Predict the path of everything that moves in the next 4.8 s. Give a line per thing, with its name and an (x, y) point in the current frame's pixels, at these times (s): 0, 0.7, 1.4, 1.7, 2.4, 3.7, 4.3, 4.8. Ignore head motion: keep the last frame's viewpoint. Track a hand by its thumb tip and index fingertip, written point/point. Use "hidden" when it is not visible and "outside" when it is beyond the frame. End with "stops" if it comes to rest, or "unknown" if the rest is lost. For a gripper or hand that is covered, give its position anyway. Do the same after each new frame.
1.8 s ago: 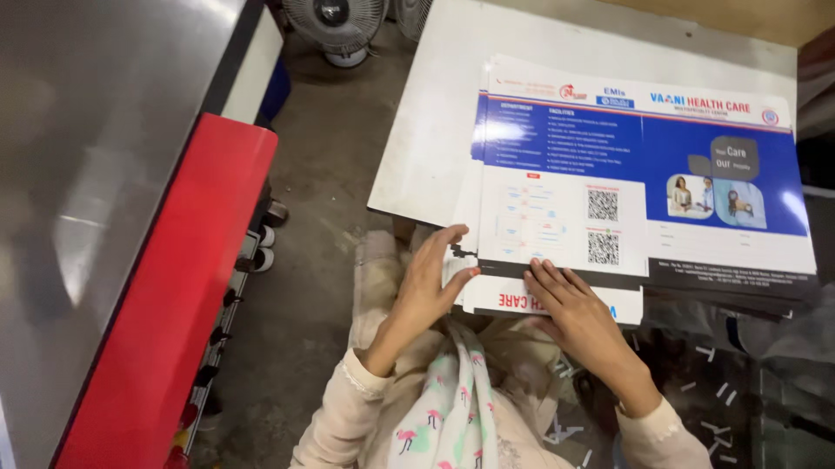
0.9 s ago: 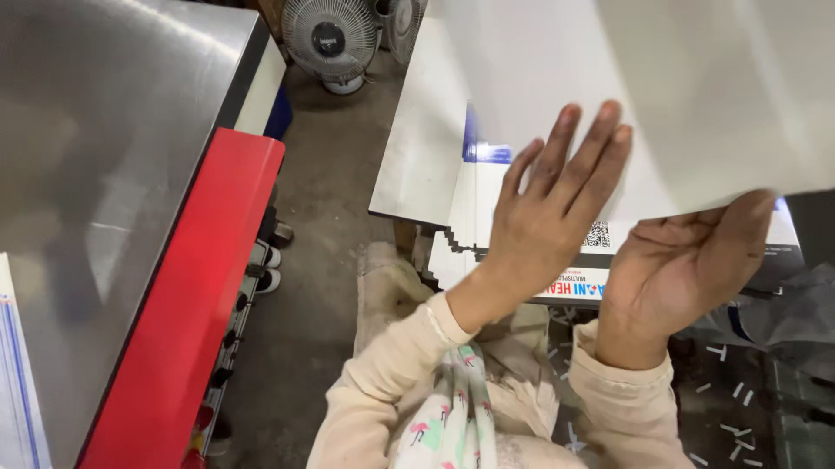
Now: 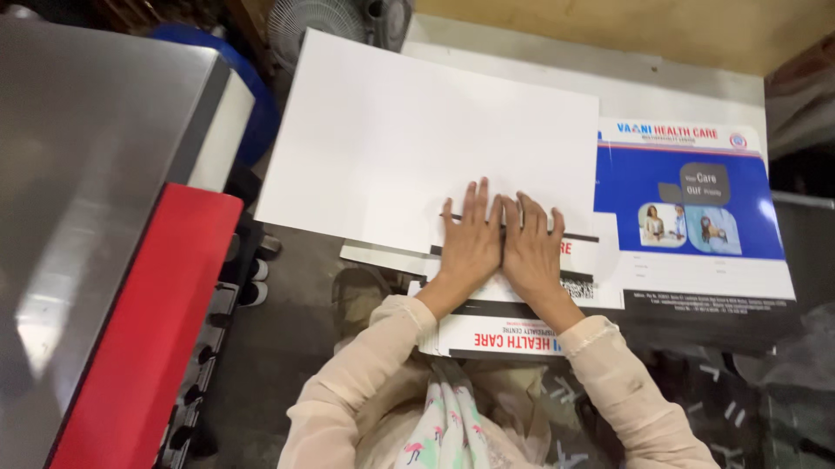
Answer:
printed Vaani Health Care folder sheet: (437, 150) (484, 164) (518, 141) (520, 147) (478, 189) (489, 191) (496, 195) (491, 199)
left hand: (497, 229)/(491, 189) (436, 219)/(441, 213) (424, 227)/(428, 206) (420, 301)/(422, 282) (409, 330)/(424, 306) (442, 330)/(442, 314) (456, 347)/(461, 334) (454, 351)/(469, 342)
right hand: (510, 232)/(513, 201) (593, 328)/(595, 316) (456, 314)/(454, 308) (435, 303)/(438, 295) (447, 319)/(447, 304) (478, 318)/(463, 310) (478, 338)/(483, 329) (481, 346)/(482, 334)

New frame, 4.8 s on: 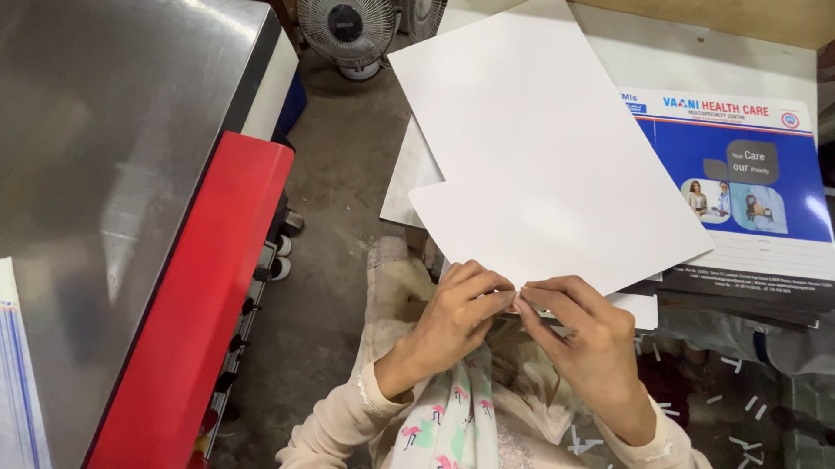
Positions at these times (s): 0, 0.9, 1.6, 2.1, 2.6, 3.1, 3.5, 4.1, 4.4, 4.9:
printed Vaani Health Care folder sheet: (541, 156) (548, 157) (568, 161) (473, 132) (478, 135) (464, 129) (472, 141) (493, 101) (232, 17) outside
left hand: (494, 309)/(511, 298) (503, 305)/(511, 293) (524, 296)/(536, 276) (493, 213)/(475, 188) (491, 215)/(479, 189) (566, 253)/(557, 200) (465, 222)/(441, 180) (461, 225)/(450, 186) (459, 283)/(446, 254) (444, 295)/(430, 267)
right hand: (523, 303)/(526, 290) (635, 304)/(638, 297) (633, 327)/(639, 325) (627, 251)/(634, 258) (500, 253)/(516, 187) (585, 213)/(599, 159) (557, 232)/(558, 190) (560, 183)/(566, 170) (301, 123)/(297, 110) (254, 272)/(232, 193)

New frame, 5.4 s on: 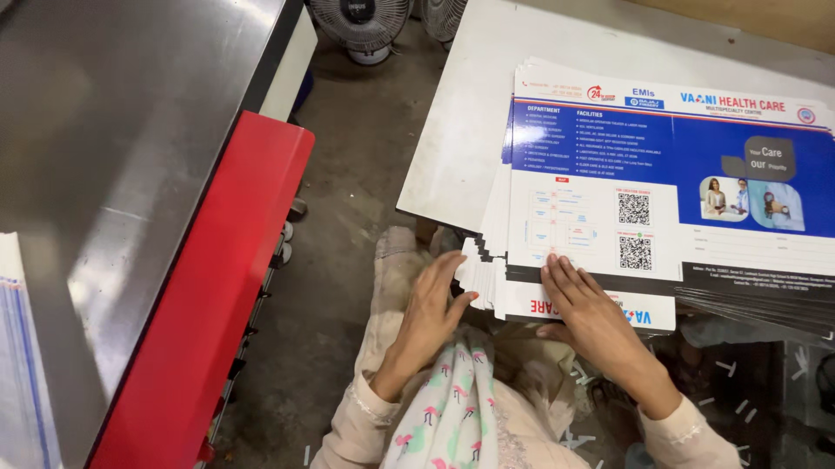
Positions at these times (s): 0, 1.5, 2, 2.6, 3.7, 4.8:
printed Vaani Health Care folder sheet: (672, 189) (483, 94) (472, 116) (467, 101) (755, 157) (607, 176)
left hand: (473, 294)/(461, 256) (537, 189)/(514, 155) (492, 188)/(476, 149) (587, 224)/(608, 217) (810, 457)/outside (476, 287)/(473, 287)
right hand: (540, 335)/(546, 270) (574, 207)/(584, 183) (633, 228)/(659, 199) (614, 228)/(625, 223) (757, 328)/(775, 315) (499, 292)/(502, 291)

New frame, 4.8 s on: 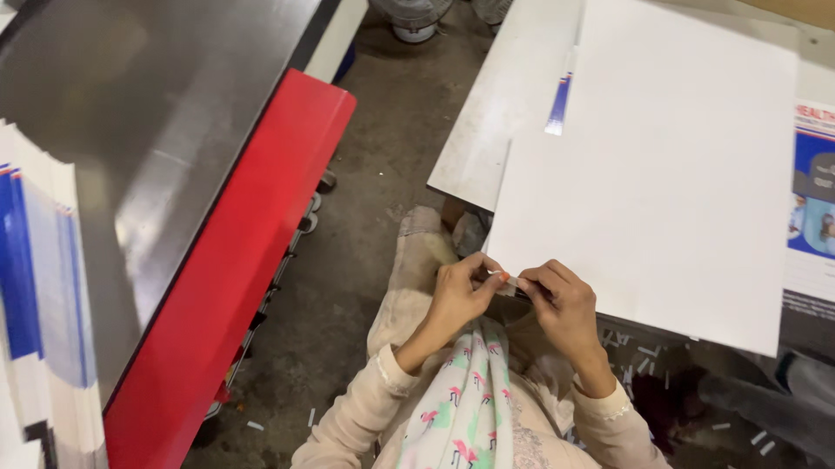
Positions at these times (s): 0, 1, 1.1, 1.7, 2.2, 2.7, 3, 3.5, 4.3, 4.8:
printed Vaani Health Care folder sheet: (652, 176) (649, 175) (652, 170) (667, 162) (673, 168) (680, 170) (683, 170) (700, 175) (535, 121) (530, 102)
left hand: (501, 274)/(498, 274) (499, 280)/(515, 265) (498, 271)/(511, 261) (519, 266)/(533, 256) (542, 275)/(553, 267) (546, 275)/(555, 266) (550, 283)/(559, 269) (571, 284)/(579, 270) (538, 232)/(529, 225) (551, 178)/(536, 152)
right hand: (524, 281)/(526, 281) (524, 278)/(520, 275) (527, 272)/(527, 275) (539, 271)/(550, 255) (564, 275)/(565, 262) (567, 274)/(566, 259) (569, 279)/(575, 268) (718, 352)/(749, 356) (673, 280)/(682, 282) (662, 224)/(670, 238)

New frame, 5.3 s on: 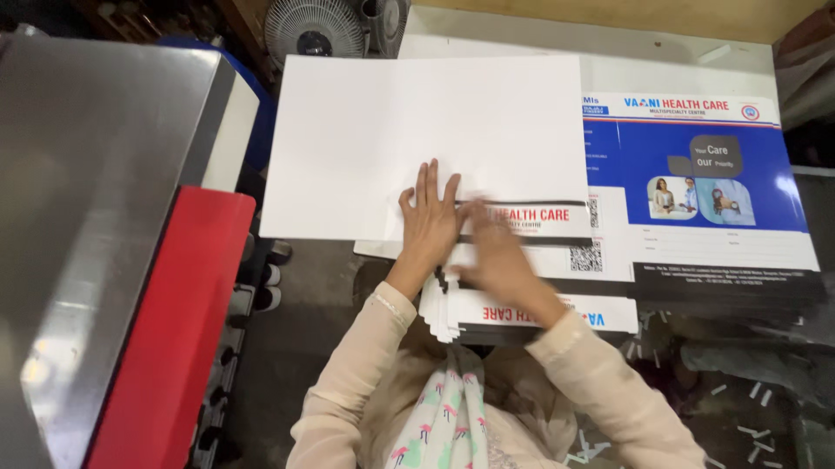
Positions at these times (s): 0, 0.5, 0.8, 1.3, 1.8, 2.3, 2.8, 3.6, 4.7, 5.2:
printed Vaani Health Care folder sheet: (428, 147) (426, 148) (428, 139) (437, 146) (462, 106) outside (20, 170) stops
printed Vaani Health Care folder sheet: (652, 193) (652, 193) (652, 193) (652, 193) (652, 193) (623, 227) (617, 219) (461, 141) (476, 132) (567, 270)
left hand: (472, 206)/(457, 174) (536, 250)/(537, 211) (473, 226)/(470, 190) (516, 267)/(511, 207) (472, 112)/(485, 91) (40, 244)/(40, 207) (397, 310)/(389, 272) (490, 246)/(511, 217) (462, 201)/(442, 165) (419, 122)/(450, 165)
right hand: (452, 267)/(482, 199) (525, 251)/(565, 194) (532, 256)/(578, 205) (591, 249)/(585, 226) (547, 234)/(552, 214) (518, 339)/(517, 285) (576, 274)/(575, 270) (602, 267)/(611, 258) (622, 242)/(654, 220) (585, 373)/(588, 370)

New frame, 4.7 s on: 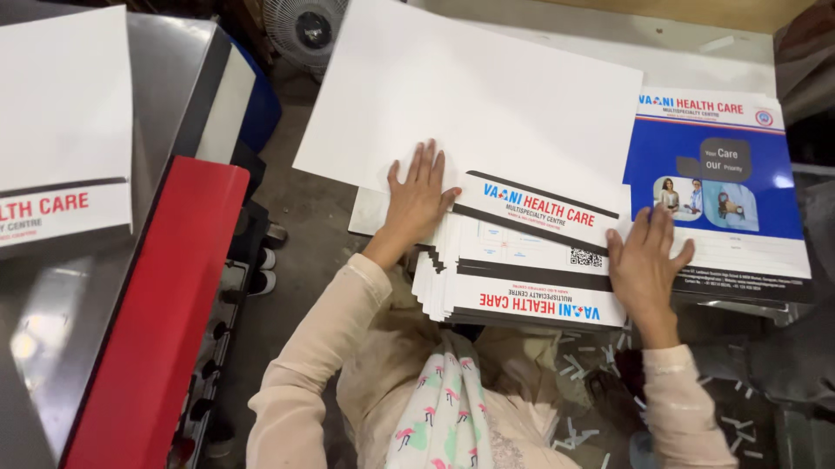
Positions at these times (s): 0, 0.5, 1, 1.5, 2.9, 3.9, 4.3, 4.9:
printed Vaani Health Care folder sheet: (472, 117) (569, 210) (534, 101) (533, 118) (499, 155) (495, 163) (494, 163) (497, 170)
left hand: (457, 188)/(438, 152) (413, 103)/(444, 149) (456, 147)/(436, 118) (432, 280)/(436, 248) (461, 320)/(468, 306) (472, 326)/(480, 314) (476, 325)/(475, 312) (511, 337)/(518, 324)
right hand: (615, 233)/(648, 212) (573, 359)/(575, 356) (490, 267)/(476, 262) (454, 260)/(454, 258) (471, 315)/(471, 303) (500, 315)/(492, 293) (532, 304)/(528, 299) (549, 333)/(549, 319)

